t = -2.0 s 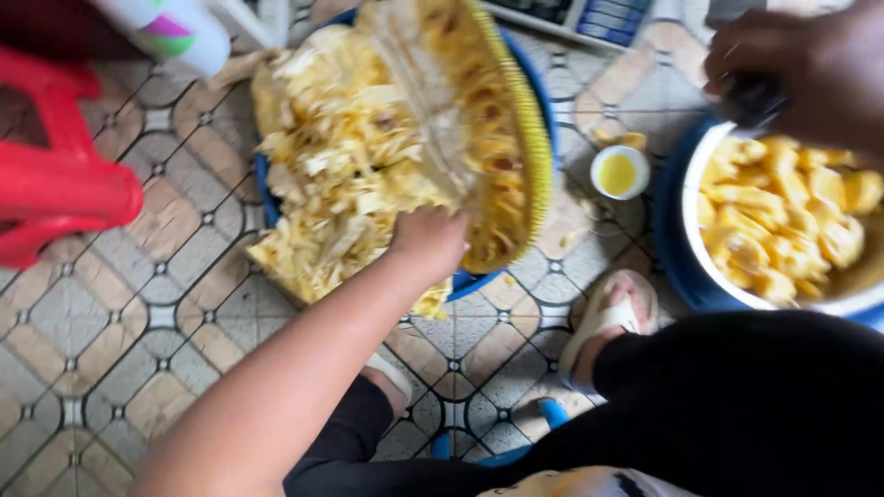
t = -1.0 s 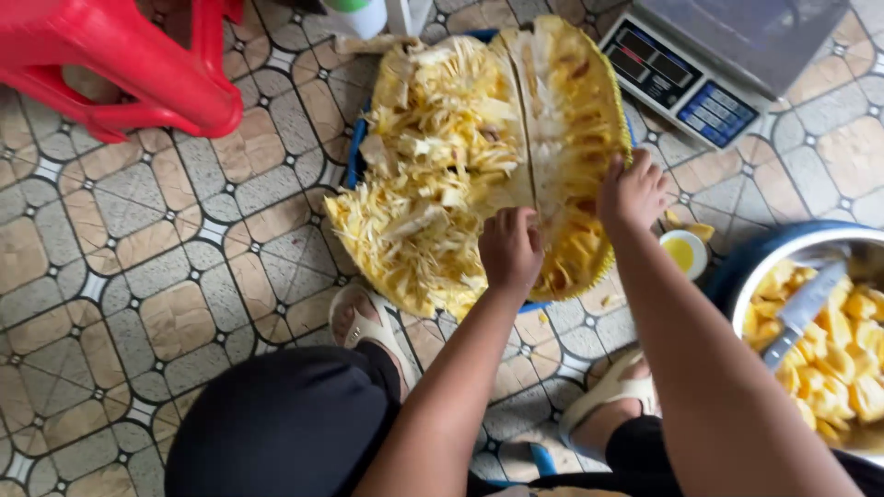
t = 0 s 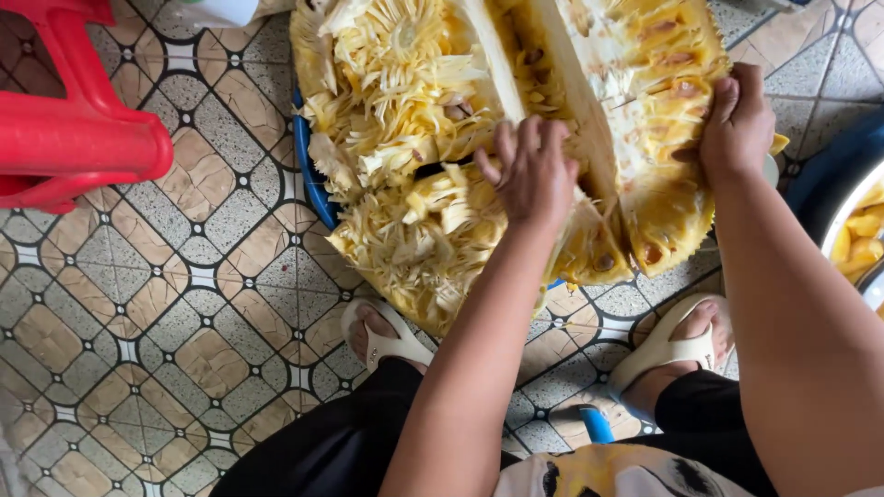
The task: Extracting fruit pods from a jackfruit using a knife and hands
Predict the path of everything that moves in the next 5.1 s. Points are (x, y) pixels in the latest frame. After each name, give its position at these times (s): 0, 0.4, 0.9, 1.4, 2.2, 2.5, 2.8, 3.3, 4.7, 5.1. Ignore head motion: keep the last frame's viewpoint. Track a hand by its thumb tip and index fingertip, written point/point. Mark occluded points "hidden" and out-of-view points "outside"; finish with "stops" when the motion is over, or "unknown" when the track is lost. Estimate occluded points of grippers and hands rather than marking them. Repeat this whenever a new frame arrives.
black-handled kitchen knife: (874, 287) (874, 287) (874, 287) outside (637, 321) (627, 319) (632, 328) (625, 299) (636, 281) (637, 282)
large jackfruit wedge with pods: (646, 110) (651, 102) (638, 148) stops
stringy jackfruit rind section: (421, 248) (421, 248) (421, 248) (421, 248) (421, 248) (421, 248) (421, 248) (421, 248) (445, 240) (439, 242)
left hand: (571, 168)/(565, 138) (539, 170)/(540, 144) (564, 232)/(580, 200) (555, 267)/(555, 251) (592, 282)/(597, 282) (589, 295)/(594, 295) (616, 279)/(597, 274) (604, 280)/(594, 275) (609, 276)/(600, 272) (588, 276)/(579, 271)
right hand: (728, 78)/(728, 80) (732, 68)/(728, 70) outside outside (655, 324)/(681, 328) (652, 318)/(679, 323) (671, 323)/(704, 327) (669, 306)/(702, 290) (637, 297)/(657, 285) (629, 292)/(648, 280)

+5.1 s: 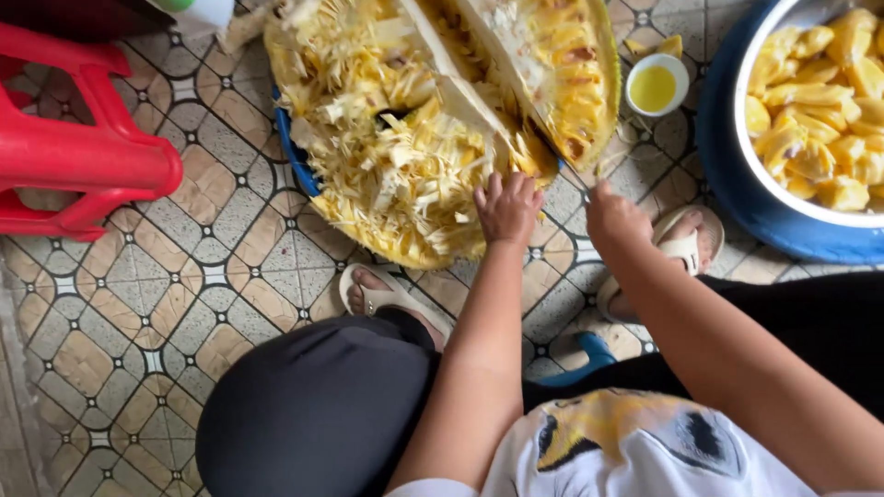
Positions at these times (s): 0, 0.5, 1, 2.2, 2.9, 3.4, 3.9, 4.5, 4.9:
black-handled kitchen knife: (572, 171) (624, 220) (579, 221) (534, 96) (555, 54) (502, 159) (490, 221) (565, 182) (593, 234)
large jackfruit wedge with pods: (552, 66) (552, 66) (552, 66) (512, 7) (546, 38) (555, 66) stops
stringy jackfruit rind section: (407, 193) (411, 193) (428, 192) (440, 186) (439, 190) (431, 192) (433, 188) (401, 187) (395, 180)
left hand: (540, 191)/(530, 187) (450, 128)/(449, 130) (388, 151)/(367, 112) (426, 101)/(429, 92) (411, 126)/(401, 109) (411, 158)/(387, 131) (407, 136)/(397, 128) (498, 208)/(485, 176) (484, 212)/(456, 174)
right hand: (585, 204)/(600, 192) (647, 255)/(675, 251) (591, 257)/(615, 270) (517, 110)/(536, 90) (568, 122)/(590, 99) (534, 193)/(546, 196) (526, 261)/(536, 243) (586, 224)/(605, 229) (618, 257)/(636, 249)

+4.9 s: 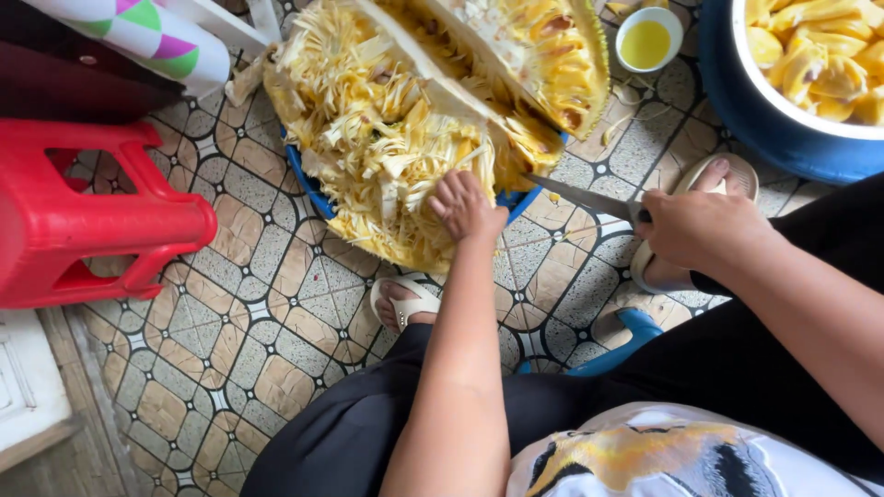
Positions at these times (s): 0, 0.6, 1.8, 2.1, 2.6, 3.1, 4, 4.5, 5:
black-handled kitchen knife: (608, 206) (593, 203) (504, 159) (516, 156) (517, 162) (514, 164) (490, 147) (484, 139) (480, 130)
stringy jackfruit rind section: (407, 193) (404, 189) (386, 200) (383, 202) (384, 201) (384, 201) (389, 195) (385, 196) (383, 190)
left hand: (498, 206)/(464, 175) (465, 211)/(451, 196) (454, 212)/(442, 194) (455, 210)/(442, 192) (454, 212)/(441, 197) (453, 214)/(437, 201) (457, 219)/(438, 205) (454, 223)/(434, 211) (451, 217)/(431, 204)
right hand: (638, 223)/(658, 212) (599, 220)/(647, 220) (528, 198)/(550, 211) (549, 198)/(574, 202) (532, 192)/(544, 210) (531, 189)/(535, 211) (496, 176)/(498, 197) (488, 165)/(493, 189) (494, 164)/(488, 176)

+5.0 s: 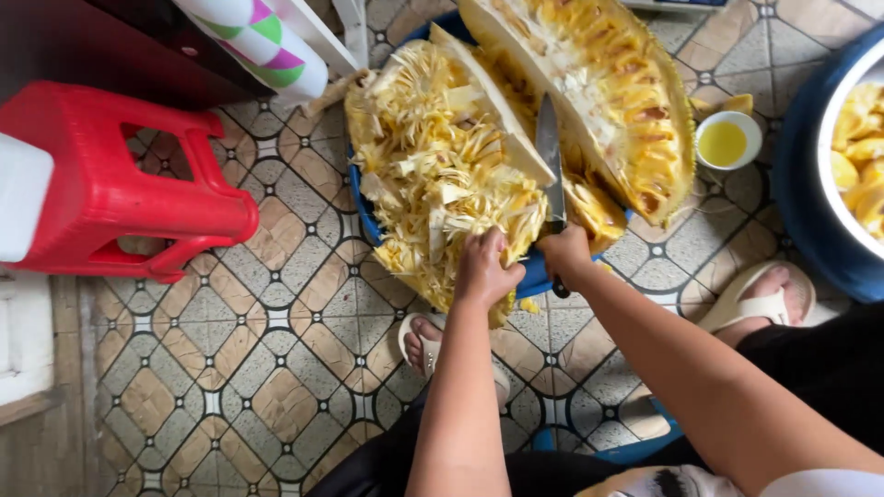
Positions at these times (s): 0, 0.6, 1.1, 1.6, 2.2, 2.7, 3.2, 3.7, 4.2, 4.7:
black-handled kitchen knife: (552, 191) (565, 237) (556, 223) (555, 201) (552, 218) (565, 229) (564, 232) (559, 224) (641, 99) (642, 113)
stringy jackfruit rind section: (456, 228) (458, 230) (452, 231) (447, 237) (447, 234) (447, 240) (449, 245) (448, 238) (450, 236) (457, 226)
left hand: (515, 268)/(501, 252) (520, 269)/(500, 249) (515, 265)/(498, 249) (505, 267)/(488, 250) (504, 266)/(486, 249) (506, 271)/(491, 256) (507, 276)/(491, 259) (485, 274)/(473, 259) (473, 265)/(467, 250) (480, 263)/(470, 247)
right hand: (558, 225)/(549, 235) (558, 274)/(555, 269) (558, 272)/(555, 283) (563, 235)/(559, 251) (563, 256)/(564, 264) (566, 280)/(572, 277) (572, 270)/(575, 276) (569, 263)/(591, 261) (665, 156)/(685, 121) (527, 255)/(523, 246)

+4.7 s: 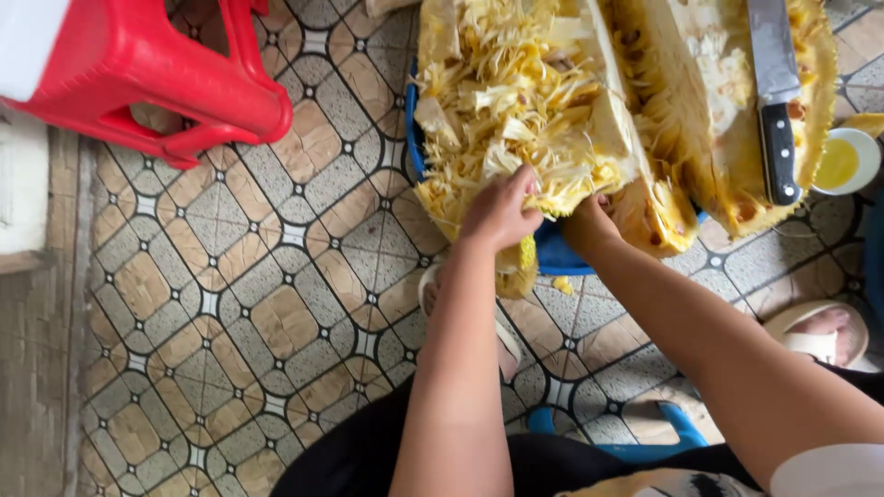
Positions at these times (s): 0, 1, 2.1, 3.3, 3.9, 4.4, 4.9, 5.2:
black-handled kitchen knife: (775, 80) (775, 80) (775, 80) (727, 126) (665, 206) (672, 183) (661, 196) (643, 179)
stringy jackfruit rind section: (522, 168) (508, 192) (519, 216) (522, 191) (524, 195) (548, 203) (545, 208) (542, 210)
yellow jackfruit pod: hidden (617, 216) (704, 218) hidden hidden hidden hidden hidden
left hand: (534, 214)/(527, 195) (580, 206)/(580, 193) (731, 216)/(698, 221) (588, 108)/(605, 68) (580, 124)/(580, 86) (534, 173)/(513, 155) (531, 182)/(510, 162) (527, 187)/(507, 167)
right hand: (571, 218)/(568, 208) (633, 208)/(628, 188) (710, 230)/(708, 215) (715, 181)/(728, 160) (678, 239)/(697, 264) (686, 222)/(694, 234) (684, 234)/(703, 238) (677, 226)/(685, 217)

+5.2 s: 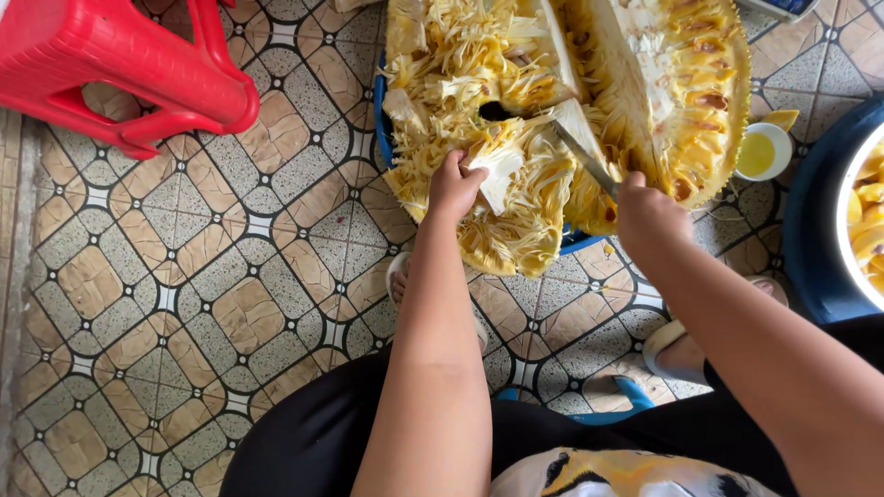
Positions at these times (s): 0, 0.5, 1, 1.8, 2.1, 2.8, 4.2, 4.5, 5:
black-handled kitchen knife: (594, 168) (592, 172) (597, 196) (690, 74) stops
left hand: (488, 173)/(470, 157) (479, 178)/(460, 163) (462, 179)/(446, 168) (481, 173)/(463, 156) (488, 181)/(462, 163) (484, 165)/(469, 145) (487, 163)/(477, 158) (487, 162)/(474, 149) (485, 162)/(474, 142)
right hand: (624, 211)/(631, 203) (632, 223)/(632, 214) (629, 261)/(632, 241) (653, 122)/(641, 84) (498, 150)/(476, 131) (485, 145)/(471, 142) (480, 147)/(485, 146) (469, 149)/(485, 143) (499, 155)/(487, 135)

